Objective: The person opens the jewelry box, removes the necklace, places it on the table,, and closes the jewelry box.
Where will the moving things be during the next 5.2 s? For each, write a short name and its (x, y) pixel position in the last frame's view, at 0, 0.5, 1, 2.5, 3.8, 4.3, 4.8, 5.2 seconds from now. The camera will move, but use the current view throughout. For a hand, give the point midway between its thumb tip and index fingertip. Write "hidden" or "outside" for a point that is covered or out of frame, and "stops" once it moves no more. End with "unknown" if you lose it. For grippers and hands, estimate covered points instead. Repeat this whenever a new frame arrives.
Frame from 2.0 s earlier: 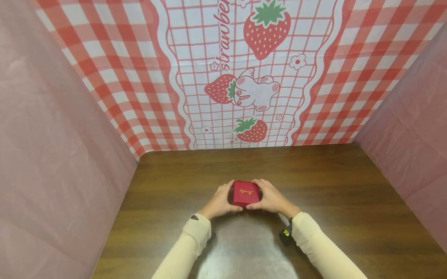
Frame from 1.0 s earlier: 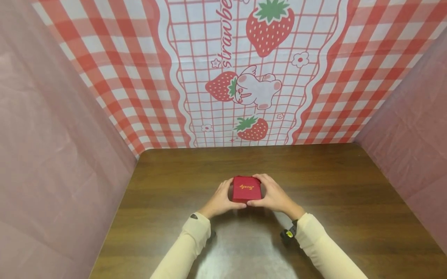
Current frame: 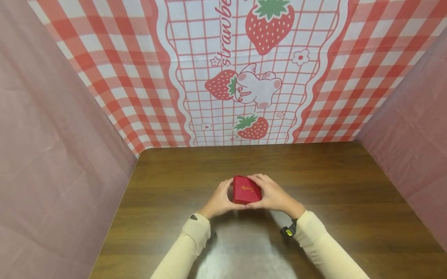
red jewelry box lid with gold lettering: (247, 188) (248, 187) (255, 176) (264, 175) (279, 176) (284, 180) (285, 186) (286, 187)
red jewelry box base: (245, 201) (246, 201) (242, 194) (242, 191) stops
right hand: (250, 191) (252, 189) (259, 178) (268, 177) (284, 177) (288, 180) (289, 186) (290, 187)

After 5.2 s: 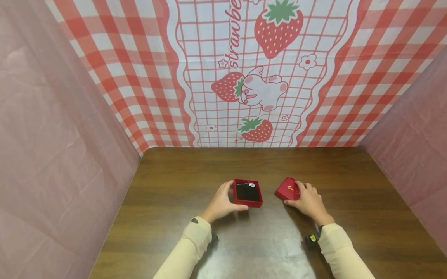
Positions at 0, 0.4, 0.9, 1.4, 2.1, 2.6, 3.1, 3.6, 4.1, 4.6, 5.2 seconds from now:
right hand: (293, 190) (293, 191) (292, 187) (290, 182) (283, 179) (273, 181) (262, 189) (259, 193) (258, 193) (259, 194) (258, 197)

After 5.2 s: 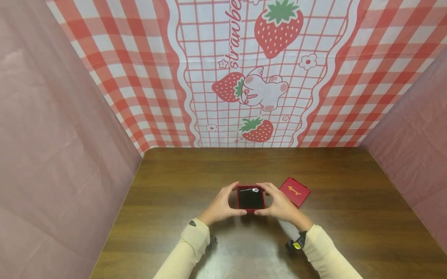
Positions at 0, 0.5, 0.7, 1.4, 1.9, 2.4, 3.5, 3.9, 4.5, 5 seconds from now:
red jewelry box base: (251, 199) (250, 202) (250, 204) (249, 206) stops
silver pendant necklace: (255, 190) (254, 193) (253, 195) (253, 198) (253, 199) (253, 199) (247, 199) (247, 202) stops
black foam insert pad: (251, 199) (250, 202) (250, 204) (249, 206) (245, 208) stops
left hand: (247, 195) (247, 200) (246, 202) stops
right hand: (259, 197) (259, 200) (259, 202) (259, 206) (257, 199) (253, 199) (252, 202) (253, 204) stops

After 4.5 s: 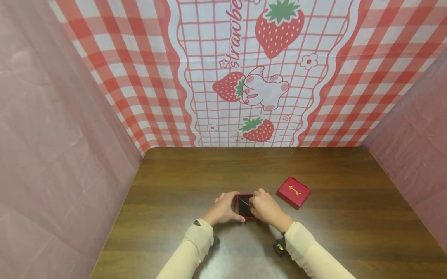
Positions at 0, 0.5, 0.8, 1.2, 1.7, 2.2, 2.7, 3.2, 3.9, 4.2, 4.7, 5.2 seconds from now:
right hand: (256, 207) (253, 207) (251, 207) (251, 208) (250, 208) (251, 206) (251, 203) (253, 201) (255, 197) stops

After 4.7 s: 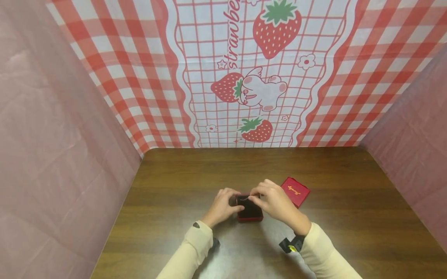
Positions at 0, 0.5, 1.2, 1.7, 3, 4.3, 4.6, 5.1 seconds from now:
silver pendant necklace: (246, 198) (246, 199) (247, 199) (249, 197) (253, 195) (250, 192) (249, 191) (251, 187)
right hand: (254, 197) (254, 197) (252, 195) (253, 192) (257, 184) (256, 185) (257, 183) (260, 176)

